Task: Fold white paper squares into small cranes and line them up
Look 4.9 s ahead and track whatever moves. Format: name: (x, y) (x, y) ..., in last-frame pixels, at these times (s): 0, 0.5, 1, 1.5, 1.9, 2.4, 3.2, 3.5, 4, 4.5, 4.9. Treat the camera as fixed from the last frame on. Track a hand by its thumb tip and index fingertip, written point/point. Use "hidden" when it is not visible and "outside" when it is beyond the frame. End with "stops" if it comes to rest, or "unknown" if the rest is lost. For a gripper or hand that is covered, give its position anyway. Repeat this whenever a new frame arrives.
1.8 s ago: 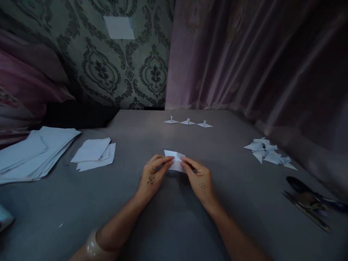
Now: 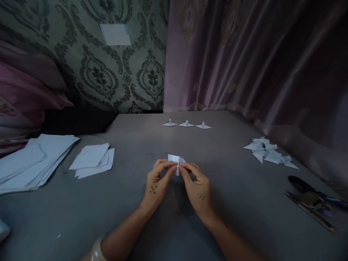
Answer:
white origami paper: (177, 162) (177, 164) (180, 160) (178, 167) (178, 161) (178, 160) (177, 163) (177, 164) (177, 170) (178, 167) (177, 170)
left hand: (175, 167)/(178, 165) (174, 169)/(176, 168) (175, 170)/(176, 171) (177, 172)/(177, 174) (171, 167)/(171, 168) (170, 167)/(170, 166) (169, 165)/(169, 160) (172, 167)/(175, 163) (173, 167)/(176, 168) (173, 167)/(176, 168) (174, 169)/(178, 170)
right hand: (183, 167)/(179, 166) (183, 168)/(179, 167) (184, 169)/(179, 168) (182, 172)/(177, 171) (182, 171)/(180, 167) (181, 170)/(186, 163) (185, 167)/(182, 162) (182, 168)/(180, 164) (180, 171)/(177, 167) (183, 170)/(179, 167) (183, 172)/(178, 171)

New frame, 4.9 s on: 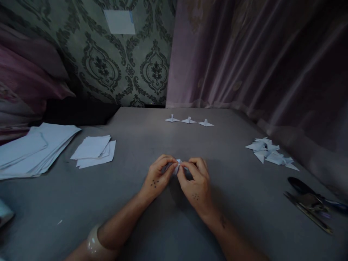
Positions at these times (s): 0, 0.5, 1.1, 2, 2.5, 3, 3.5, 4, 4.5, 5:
white origami paper: (178, 165) (179, 165) (177, 163) (177, 160) (174, 156) (178, 158) (177, 163) (176, 169) stops
left hand: (176, 163)/(179, 165) (176, 164)/(180, 166) (177, 170)/(179, 165) (176, 168)/(179, 166) (167, 156)/(166, 154) (175, 164)/(177, 160) (176, 169)/(178, 166) (175, 165)/(175, 159) (174, 164)/(171, 162) (175, 166)/(175, 166)
right hand: (184, 167)/(179, 167) (183, 168)/(179, 168) (182, 168)/(178, 167) (183, 169)/(178, 168) (188, 162)/(185, 159) (184, 167)/(178, 162) (182, 169)/(176, 169) (183, 166)/(180, 169) stops

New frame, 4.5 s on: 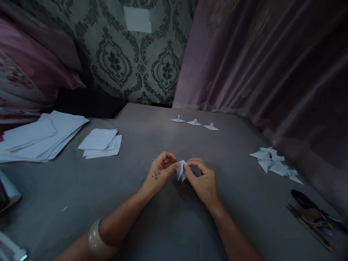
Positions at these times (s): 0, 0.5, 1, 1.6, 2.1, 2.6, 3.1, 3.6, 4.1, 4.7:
white origami paper: (181, 170) (182, 167) (185, 167) (183, 182) (184, 157) (187, 160) stops
left hand: (181, 164)/(177, 162) (182, 166)/(181, 166) (181, 168)/(184, 168) (186, 177)/(185, 175) (181, 161)/(177, 160) (184, 164)/(179, 158) (184, 164)/(182, 163) stops
right hand: (187, 165)/(186, 167) (187, 167)/(185, 167) (191, 168)/(187, 169) (185, 170)/(186, 166) (185, 166)/(188, 160) (188, 166)/(192, 159) (190, 165)/(188, 163) (188, 166)/(184, 167) (187, 167)/(184, 167) (188, 167)/(186, 164)

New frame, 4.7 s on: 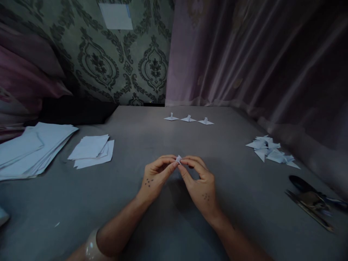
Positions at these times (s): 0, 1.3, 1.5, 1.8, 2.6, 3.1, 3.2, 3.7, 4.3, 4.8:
white origami paper: (178, 159) (178, 162) (178, 163) (177, 163) (170, 176) (170, 168) (169, 166) (165, 162) (167, 164) (171, 163)
left hand: (177, 164)/(178, 163) (177, 166)/(178, 166) (176, 166)/(178, 166) (176, 166)/(177, 167) (174, 163)/(173, 165) (173, 164)/(171, 168) (171, 162)/(168, 166) (166, 158)/(163, 163) (165, 155)/(165, 157) (170, 160)/(167, 161)
right hand: (182, 166)/(179, 164) (182, 168)/(179, 167) (181, 167)/(179, 166) (181, 167)/(177, 168) (172, 169)/(172, 169) (172, 164)/(172, 168) (172, 163)/(171, 168) (166, 170)/(165, 168) (170, 159)/(170, 158) (173, 161)/(178, 155)

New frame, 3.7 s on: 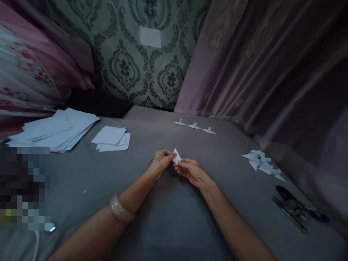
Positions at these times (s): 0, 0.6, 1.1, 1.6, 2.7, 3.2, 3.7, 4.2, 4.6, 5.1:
white origami paper: (176, 157) (178, 158) (182, 157) (183, 158) (184, 161) (184, 156) (188, 159) (184, 166) (182, 163) (180, 160)
left hand: (177, 153)/(174, 157) (180, 149)/(177, 152) (182, 154)/(178, 155) (183, 154)/(178, 154) (185, 161)/(183, 167) (186, 158)/(184, 165) (188, 160)/(184, 169) (187, 158)/(182, 165) (181, 157)/(182, 160) (177, 156)/(180, 156)
right hand: (177, 163)/(176, 161) (182, 154)/(181, 154) (185, 156)/(188, 152) (186, 156)/(184, 157) (187, 154)/(184, 158) (188, 156)/(186, 153) (189, 153)/(186, 156) (184, 159)/(182, 160) (184, 159)/(182, 159) (185, 158)/(182, 157)

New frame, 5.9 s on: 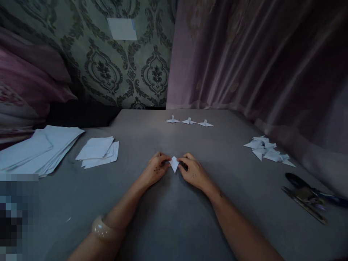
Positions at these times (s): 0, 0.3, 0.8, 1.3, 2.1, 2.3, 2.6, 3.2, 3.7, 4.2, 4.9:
right hand: (180, 166)/(176, 160) (178, 167)/(175, 161) (179, 165)/(175, 161) (180, 162)/(175, 163) (178, 161)/(177, 163) (179, 160)/(178, 162) (178, 158)/(178, 161) (178, 158)/(178, 160) (178, 159)/(179, 161) (182, 165)/(173, 161) (187, 165)/(179, 160)

